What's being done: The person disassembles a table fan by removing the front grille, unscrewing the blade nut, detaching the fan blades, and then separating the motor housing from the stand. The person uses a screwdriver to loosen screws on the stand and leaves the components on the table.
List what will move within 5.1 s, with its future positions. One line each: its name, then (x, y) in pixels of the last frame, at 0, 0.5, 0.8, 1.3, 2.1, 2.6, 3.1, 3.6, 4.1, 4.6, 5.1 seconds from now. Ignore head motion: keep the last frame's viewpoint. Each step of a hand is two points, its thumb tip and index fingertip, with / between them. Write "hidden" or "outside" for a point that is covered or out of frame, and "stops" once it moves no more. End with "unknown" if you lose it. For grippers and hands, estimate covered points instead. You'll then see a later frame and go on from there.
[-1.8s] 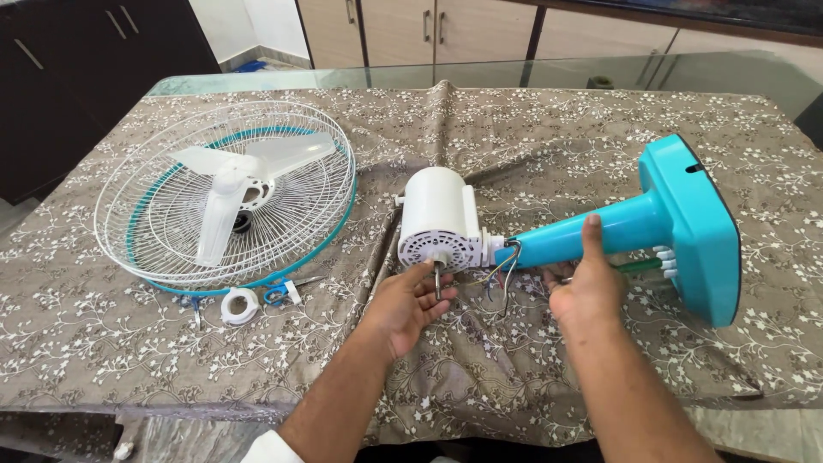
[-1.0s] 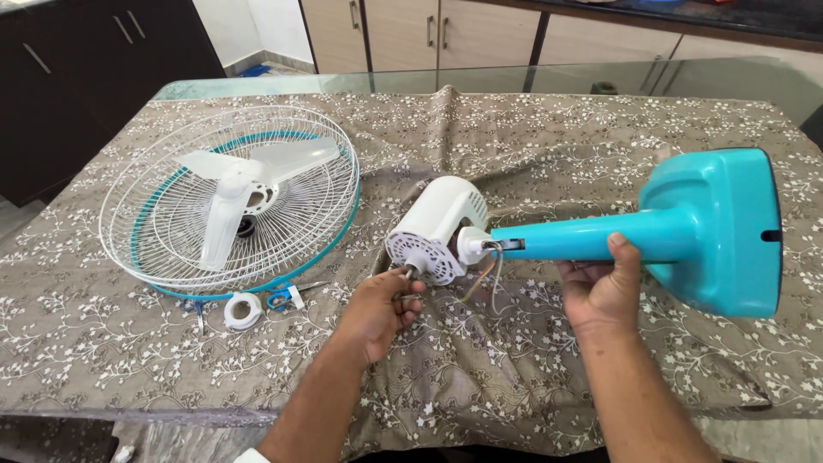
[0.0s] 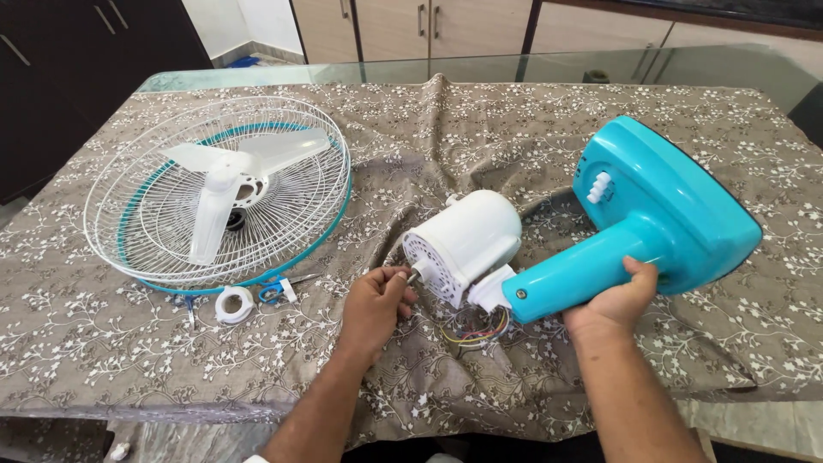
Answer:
teal fan stand with base: (643, 239) (627, 242) (609, 238) stops
white fan motor housing: (463, 244) (456, 240) (443, 235) stops
green-handled screwdriver: hidden (636, 280) (618, 275) (627, 273) (630, 273) (635, 275) (631, 264) (518, 251) (511, 244) (503, 247) (496, 251)
metal pivot bolt: (521, 293) (503, 289) (483, 281) (486, 285) (484, 285) (487, 285) stops
left hand: (402, 274)/(412, 279) (387, 268)/(400, 288) (366, 266)/(384, 267) (384, 274)/(380, 285) (443, 299)/(416, 296) (467, 283)/(480, 301) (462, 282)/(492, 295) (467, 288)/(494, 299) (469, 291)/(492, 300) (472, 294)/(496, 297) (474, 297)/(496, 301)
right hand: (635, 255)/(613, 231) (605, 254)/(606, 247) (574, 252)/(594, 254) (609, 259)/(610, 258) (623, 267)/(604, 264) (630, 271)/(604, 270) (631, 268)/(602, 273) (497, 250)/(503, 226) (494, 249)/(526, 206) (480, 252)/(509, 208) (489, 251)/(500, 210)

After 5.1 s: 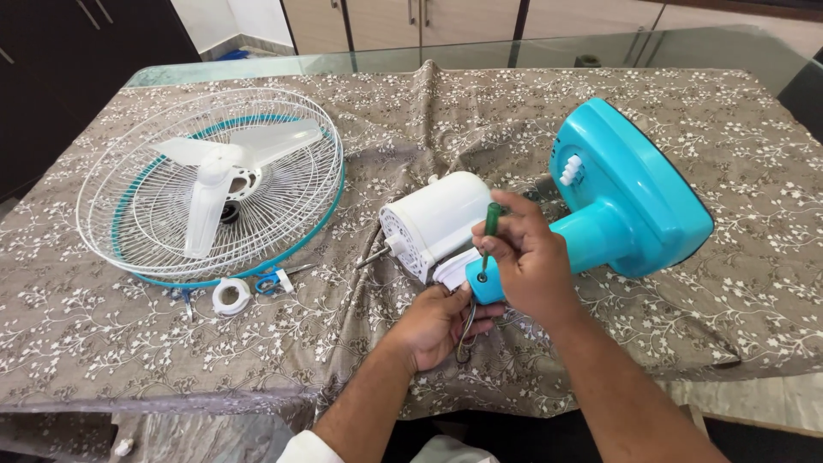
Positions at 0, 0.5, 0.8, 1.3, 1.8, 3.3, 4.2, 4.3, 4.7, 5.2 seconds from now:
metal pivot bolt: (482, 277) (481, 276) (482, 275) (481, 273) (480, 273) (478, 270) (472, 270) (472, 271) (486, 269) (504, 266)
left hand: (469, 282)/(491, 287) (468, 280)/(491, 284) (466, 281)/(487, 281) (465, 279)/(487, 281) (465, 280)/(485, 281) (453, 273)/(478, 288) (442, 266)/(483, 282) (442, 268)/(482, 283) (449, 267)/(480, 278) (451, 274)/(478, 288)
right hand: (482, 235)/(492, 194) (486, 234)/(495, 197) (483, 243)/(495, 217) (495, 235)/(504, 206) (493, 241)/(492, 215) (498, 272)/(501, 257) (484, 281)/(483, 261) (481, 282)/(478, 262) (473, 273)/(479, 264) (519, 254)/(515, 252)

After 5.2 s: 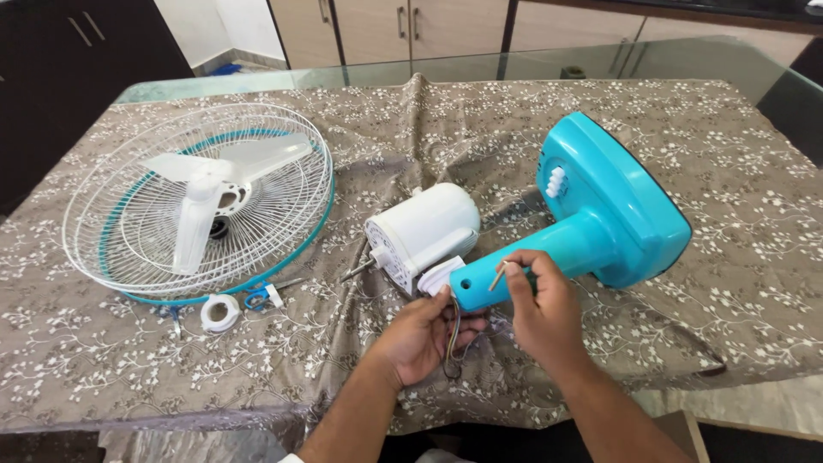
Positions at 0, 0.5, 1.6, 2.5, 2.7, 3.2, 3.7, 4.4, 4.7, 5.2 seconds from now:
green-handled screwdriver: hidden hidden (498, 357) hidden hidden (487, 338) (493, 365) (467, 347) (364, 298) (344, 308)
metal pivot bolt: (496, 278) (498, 304) (483, 314) (467, 335) (432, 330) (354, 318) (287, 308) stops
left hand: (445, 286)/(471, 300) (441, 309)/(453, 323) (448, 322)/(440, 314) (475, 342)/(470, 325) (431, 309)/(424, 323) (297, 309)/(283, 307) (298, 309)/(273, 297) (461, 356)/(451, 334) (355, 310)/(349, 303) (345, 311)/(337, 293)
right hand: (510, 266)/(506, 264) (506, 291)/(495, 302) (490, 303)/(480, 317) (471, 325)/(460, 338) (464, 332)/(458, 341) (462, 338)/(461, 340) (478, 321)/(465, 330) (499, 315)/(475, 317) (538, 290)/(557, 286) (531, 288)/(552, 281)

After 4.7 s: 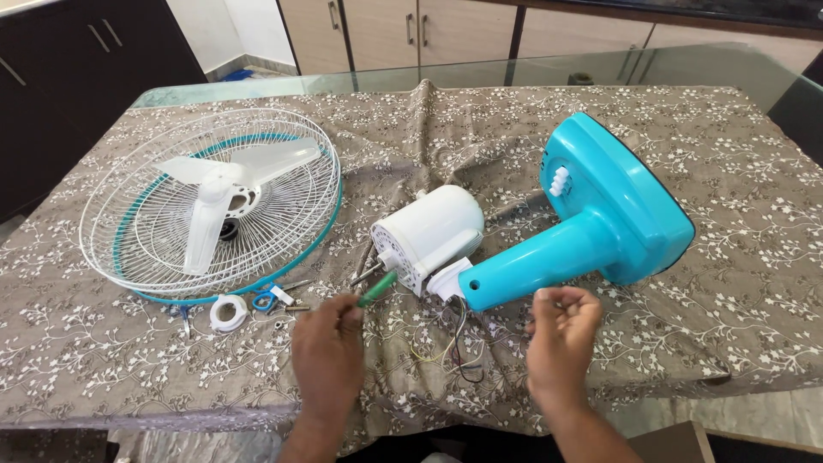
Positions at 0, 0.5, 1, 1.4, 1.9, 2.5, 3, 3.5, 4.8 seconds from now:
teal fan stand with base: (592, 234) (592, 234) (592, 234) (593, 232) (590, 232) (616, 254) (607, 235) (609, 203) (619, 190)
green-handled screwdriver: (368, 297) (349, 307) (325, 319) stops
left hand: (360, 309)/(354, 302) (349, 310)/(342, 292) (443, 287)/(405, 233) (438, 281)/(402, 235) (435, 280)/(401, 235) (433, 278)/(398, 234) (434, 277)/(399, 233) (429, 277)/(398, 233) (387, 269)/(373, 254)
right hand: (542, 292)/(561, 289) (535, 290)/(556, 283) (538, 290)/(555, 283) (518, 274)/(520, 275) (509, 274)/(506, 276) (516, 275)/(513, 272) (520, 272)/(517, 268) (584, 258)/(571, 247) (458, 317)/(477, 281)

